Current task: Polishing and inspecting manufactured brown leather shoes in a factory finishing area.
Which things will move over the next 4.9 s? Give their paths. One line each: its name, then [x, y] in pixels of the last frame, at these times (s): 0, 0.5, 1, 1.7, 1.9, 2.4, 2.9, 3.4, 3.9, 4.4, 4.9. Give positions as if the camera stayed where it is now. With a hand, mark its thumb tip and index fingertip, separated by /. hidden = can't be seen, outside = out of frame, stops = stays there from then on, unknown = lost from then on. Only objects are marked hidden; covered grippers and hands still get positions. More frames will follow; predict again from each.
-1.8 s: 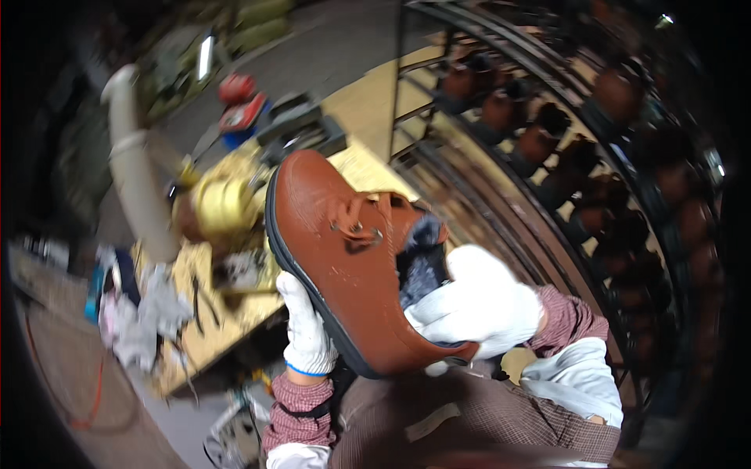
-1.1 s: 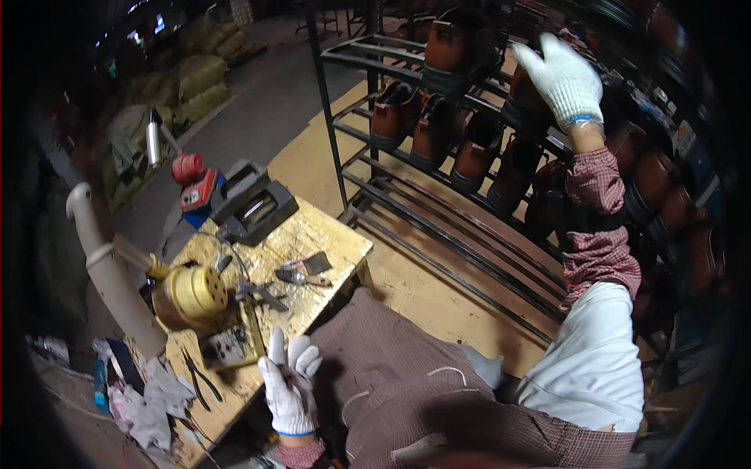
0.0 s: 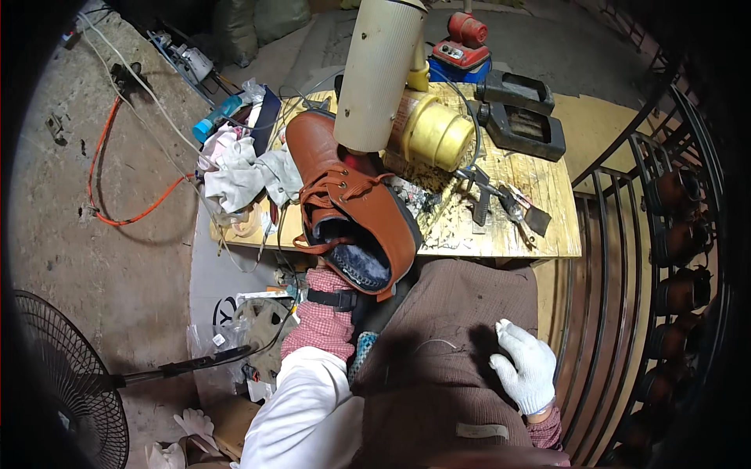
brown leather shoe: [352, 205] [368, 232] [334, 167] [344, 197] [327, 222] [648, 375] hidden hidden hidden hidden hidden
brown leather shoe: hidden hidden hidden hidden hidden hidden hidden [571, 307] [369, 217] [340, 233] [357, 210]
left hand: [332, 183]/[362, 166] [313, 226]/[359, 210] [297, 159]/[284, 158] [313, 201]/[308, 187] [284, 225]/[296, 205] [550, 290]/[564, 257] [499, 275]/[522, 260] [429, 275]/[495, 279] [338, 224]/[363, 210] [317, 235]/[362, 218] [316, 190]/[338, 179]
right hand: [491, 357]/[501, 330] [482, 352]/[488, 323] [501, 349]/[509, 327] [389, 260]/[385, 237] [466, 366]/[464, 352] outside/[595, 455] unknown

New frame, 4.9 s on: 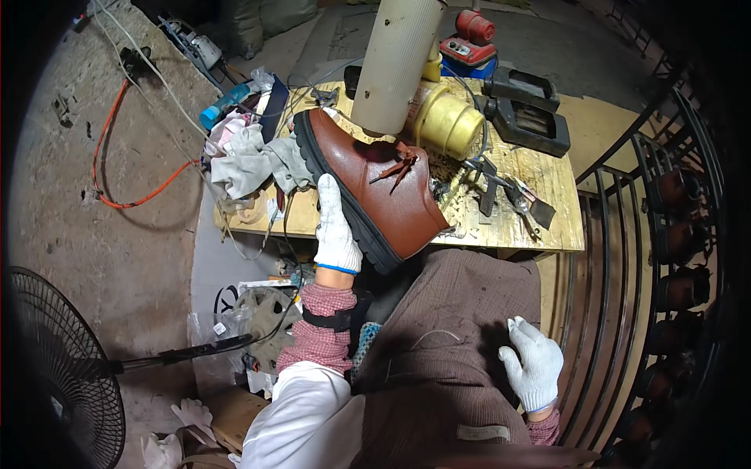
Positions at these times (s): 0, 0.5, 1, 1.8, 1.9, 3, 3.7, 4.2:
brown leather shoe: [373, 190] [371, 124] [356, 189] [408, 252] [421, 257] hidden hidden hidden
brown leather shoe: hidden hidden hidden hidden hidden hidden [361, 230] [354, 211]
left hand: [324, 178]/[345, 168] [307, 112]/[292, 116] [314, 180]/[319, 170] [328, 240]/[366, 217] [346, 247]/[383, 225] [459, 268]/[491, 262] [324, 242]/[360, 228] [321, 217]/[364, 188]
right hand: [502, 349]/[514, 325] [498, 334]/[508, 310] [414, 260]/[399, 224] [479, 368]/[500, 305] [475, 373]/[491, 308] unknown

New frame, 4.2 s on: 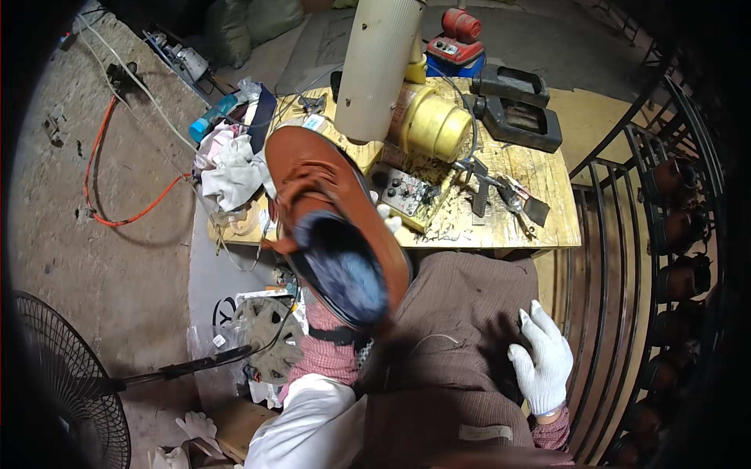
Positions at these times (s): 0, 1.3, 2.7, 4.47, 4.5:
brown leather shoe: [336, 225] [333, 194] hidden hidden hidden
left hand: [307, 230]/[349, 197] [287, 179]/[279, 172] [537, 328]/[555, 302] [301, 223]/[337, 203] [302, 218]/[332, 199]
right hand: [511, 347]/[526, 316] [448, 289]/[440, 253] unknown

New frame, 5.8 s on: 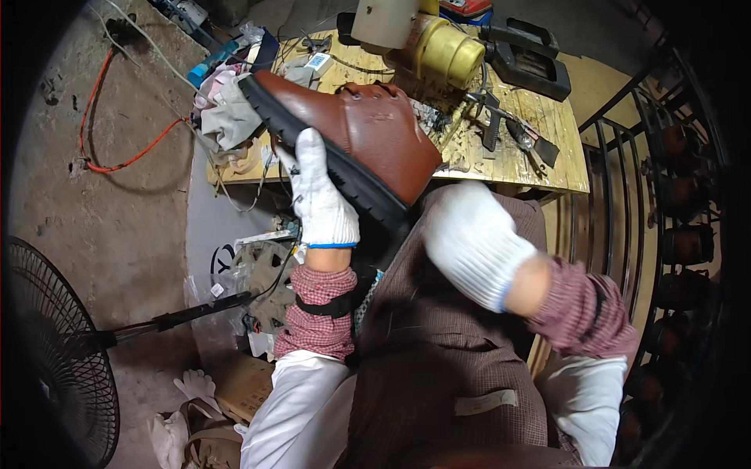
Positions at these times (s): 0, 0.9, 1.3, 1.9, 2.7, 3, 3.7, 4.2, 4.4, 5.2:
brown leather shoe: hidden hidden hidden [504, 207] [343, 150] [385, 150] [339, 65] [355, 98] [316, 107] [335, 158]
left hand: [302, 134]/[289, 135] [599, 288]/[598, 273] [573, 247]/[581, 247] [398, 194]/[456, 191] [325, 147]/[364, 125] [331, 142]/[374, 134] [317, 55]/[265, 68] [322, 116]/[301, 109] [273, 111]/[275, 104] [281, 166]/[321, 142]

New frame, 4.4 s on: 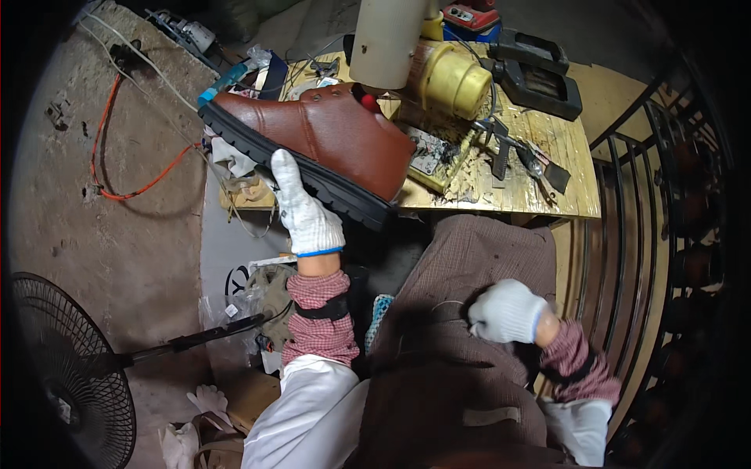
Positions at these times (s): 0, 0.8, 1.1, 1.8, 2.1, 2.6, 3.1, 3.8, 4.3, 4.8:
brown leather shoe: [319, 147] [340, 194] [500, 257] hidden hidden hidden hidden hidden hidden hidden
brown leather shoe: hidden hidden hidden hidden hidden hidden hidden hidden [375, 161] [338, 103]
left hand: [275, 154]/[280, 142] [289, 203]/[329, 175] [424, 211]/[470, 206] [533, 230]/[544, 207] [545, 229]/[556, 240] [502, 220]/[518, 198] unknown
right hand: [479, 324]/[483, 320] [492, 305]/[505, 237] [494, 409]/[531, 376] unknown

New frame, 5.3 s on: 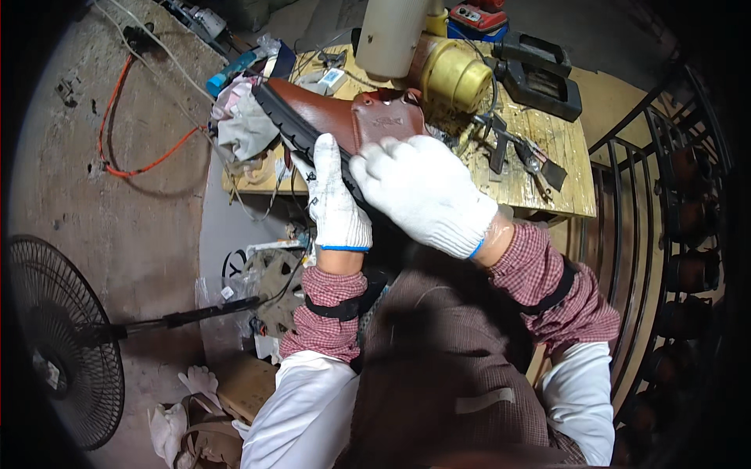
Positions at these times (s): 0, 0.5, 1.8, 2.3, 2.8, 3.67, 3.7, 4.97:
brown leather shoe: [343, 129] [547, 224] hidden hidden hidden hidden hidden hidden
brown leather shoe: hidden hidden [464, 240] [382, 157] [398, 186] [349, 82] [348, 81] hidden
left hand: [324, 143]/[298, 142] [461, 181]/[526, 172] [413, 217]/[469, 216] [360, 169]/[382, 162] [338, 182]/[389, 165] [324, 68]/[284, 86] [324, 66]/[282, 85] [600, 258]/[612, 163]
right hand: [387, 193]/[365, 165] [535, 371]/[559, 337] [480, 379]/[484, 344] [503, 323]/[516, 292] [498, 311]/[505, 282] [504, 298]/[514, 274] [502, 297]/[512, 273] unknown

